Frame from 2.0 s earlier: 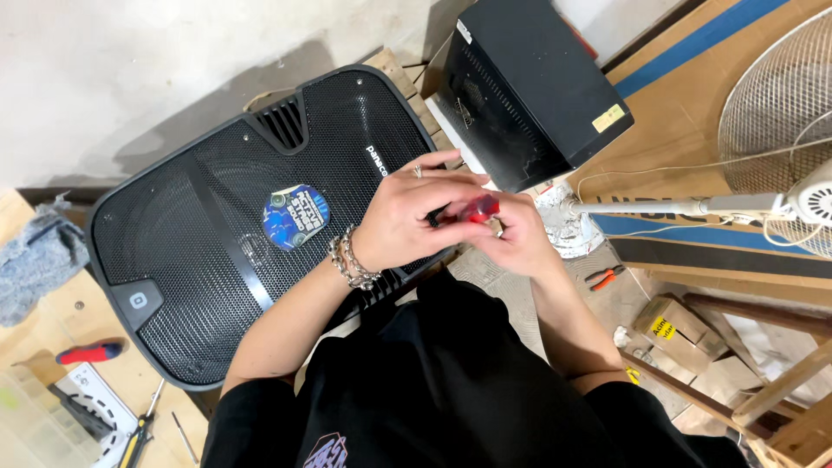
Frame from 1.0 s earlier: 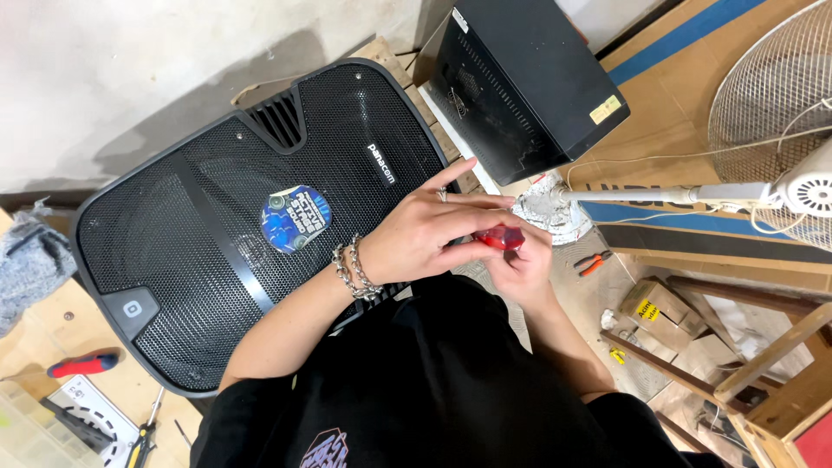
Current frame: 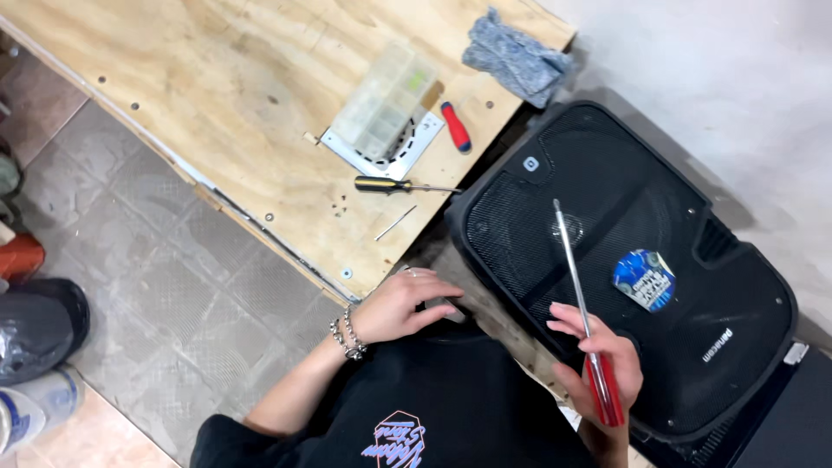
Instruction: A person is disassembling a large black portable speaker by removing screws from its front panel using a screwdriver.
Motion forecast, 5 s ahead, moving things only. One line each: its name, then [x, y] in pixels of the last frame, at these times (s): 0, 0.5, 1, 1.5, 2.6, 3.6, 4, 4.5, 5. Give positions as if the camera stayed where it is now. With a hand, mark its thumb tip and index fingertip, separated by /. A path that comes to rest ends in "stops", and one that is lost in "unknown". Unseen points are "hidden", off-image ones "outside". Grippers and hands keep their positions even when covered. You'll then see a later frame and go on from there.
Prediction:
long screwdriver with translucent red handle: [591, 348] [481, 285] [463, 279] [498, 295] [605, 284] [604, 266] [603, 275] [589, 275] [587, 277]
left hand: [454, 312]/[463, 295] [342, 218]/[344, 213] [356, 188]/[363, 187] [355, 195]/[357, 199] [500, 200]/[515, 197] [509, 195]/[522, 191] [500, 204]/[509, 196] stops
right hand: [554, 362]/[580, 346] [461, 298]/[466, 288] [444, 280]/[446, 281] [477, 291]/[479, 290] [578, 273]/[584, 277] [580, 260]/[584, 263] [589, 275]/[584, 274] [575, 274]/[571, 274] [569, 276]/[569, 272]

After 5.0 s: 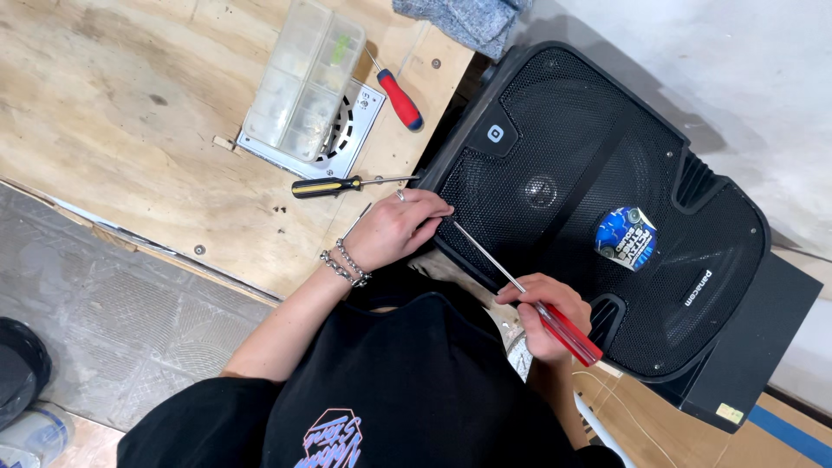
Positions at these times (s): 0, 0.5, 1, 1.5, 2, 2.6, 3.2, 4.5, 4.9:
long screwdriver with translucent red handle: [537, 304] [536, 308] [536, 303] [533, 302] [536, 302] [526, 304] [522, 298] [522, 230] [518, 188]
left hand: [440, 218]/[448, 213] [441, 218]/[450, 211] [440, 219]/[450, 208] [439, 218]/[450, 207] [439, 219]/[451, 206] [438, 220]/[450, 211] [436, 219]/[448, 202] [433, 219]/[449, 200] [456, 224]/[465, 199]
right hand: [519, 305]/[518, 299] [517, 310]/[519, 305] [518, 305]/[519, 300] [517, 304]/[515, 296] [518, 304]/[519, 298] [506, 306]/[505, 301] [500, 302]/[504, 299] [505, 239]/[501, 244] [496, 197]/[491, 205]

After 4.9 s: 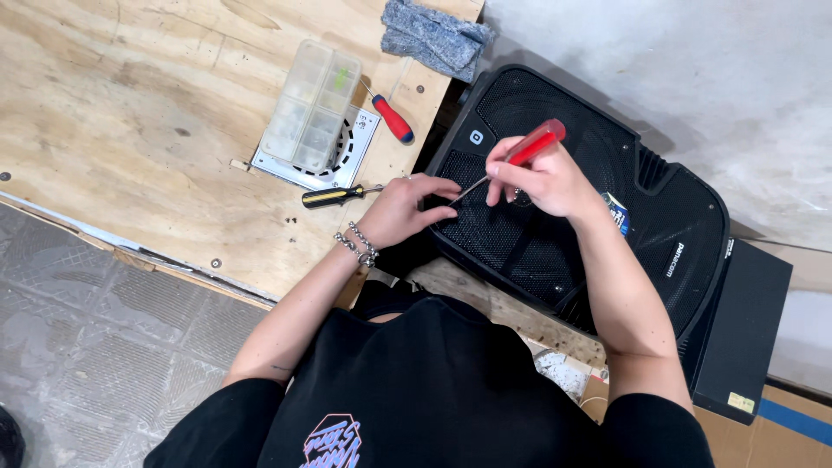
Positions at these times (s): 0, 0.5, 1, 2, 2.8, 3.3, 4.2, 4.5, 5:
long screwdriver with translucent red handle: [504, 162] [500, 177] [492, 182] [492, 203] [456, 201] [461, 203] [482, 197] [489, 195] hidden
left hand: [454, 212]/[460, 189] [460, 207]/[468, 200] [457, 207]/[459, 201] [427, 231]/[449, 225] [436, 236]/[450, 228] [443, 241]/[450, 227] [443, 244]/[450, 231] [443, 240]/[451, 227] [440, 243]/[440, 238]
right hand: [487, 172]/[484, 182] [530, 170]/[506, 167] [543, 189]/[502, 173] [495, 209]/[530, 214] [483, 206]/[488, 214] [493, 206]/[491, 203] [497, 200]/[504, 207] [523, 199]/[521, 193] [468, 221]/[487, 226]

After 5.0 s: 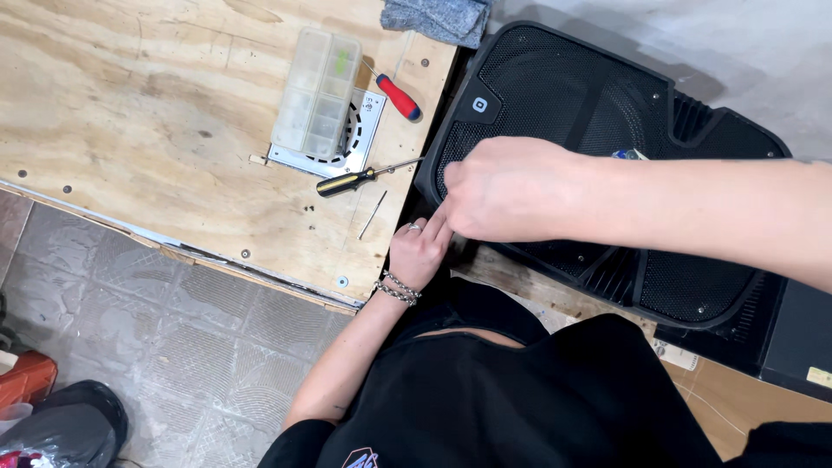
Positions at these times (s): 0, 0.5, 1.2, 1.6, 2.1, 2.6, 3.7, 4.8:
left hand: [453, 222]/[453, 217] [451, 224]/[459, 204] [451, 220]/[456, 205] [455, 222]/[453, 216] [458, 222]/[453, 218] [448, 225]/[436, 232] [441, 227]/[432, 236] [437, 233]/[425, 244]
right hand: [469, 197]/[489, 199] [479, 182]/[496, 186] [473, 176]/[492, 181] [470, 185]/[488, 193] [445, 159]/[470, 169] [459, 180]/[486, 202] [470, 188]/[506, 200] [458, 202]/[487, 206]

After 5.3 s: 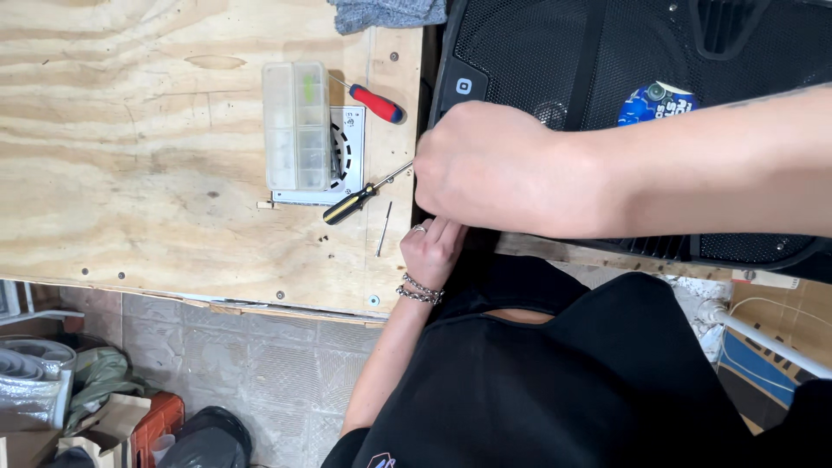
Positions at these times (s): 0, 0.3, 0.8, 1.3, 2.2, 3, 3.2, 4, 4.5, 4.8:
long screwdriver with translucent red handle: hidden hidden hidden hidden hidden [532, 150] [562, 129] [459, 235] [363, 247] [343, 244]
left hand: [463, 218]/[460, 222] [453, 227]/[447, 242] [461, 220]/[453, 230] [464, 216]/[459, 217] [451, 224]/[445, 238] [466, 220]/[472, 197] [466, 244]/[470, 220] [394, 276]/[390, 271] [389, 279]/[385, 276] [383, 278]/[384, 280]
right hand: [450, 193]/[469, 197] [457, 200]/[478, 202] [458, 179]/[470, 182] [466, 184]/[487, 185] [462, 199]/[486, 198] [560, 163]/[543, 131] [591, 143]/[576, 120] [451, 257]/[451, 252] [356, 261]/[351, 258] [340, 258]/[342, 248]

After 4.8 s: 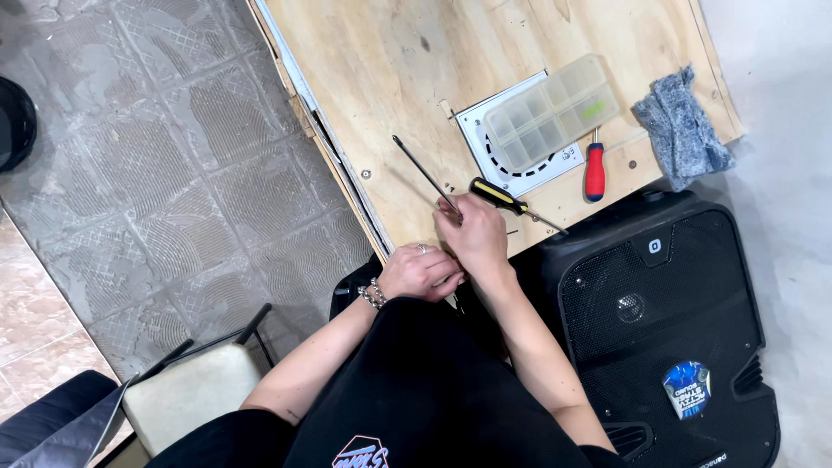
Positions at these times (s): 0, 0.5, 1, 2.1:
long screwdriver with translucent red handle: [450, 205] [436, 201] [434, 205] [806, 301]
left hand: [463, 271]/[455, 270] [462, 269]/[447, 273] [453, 269]/[442, 269] [666, 460]/[706, 466]
right hand: [435, 210]/[444, 206] [434, 209]/[439, 205] [440, 218]/[447, 217] [772, 296]/[769, 296]

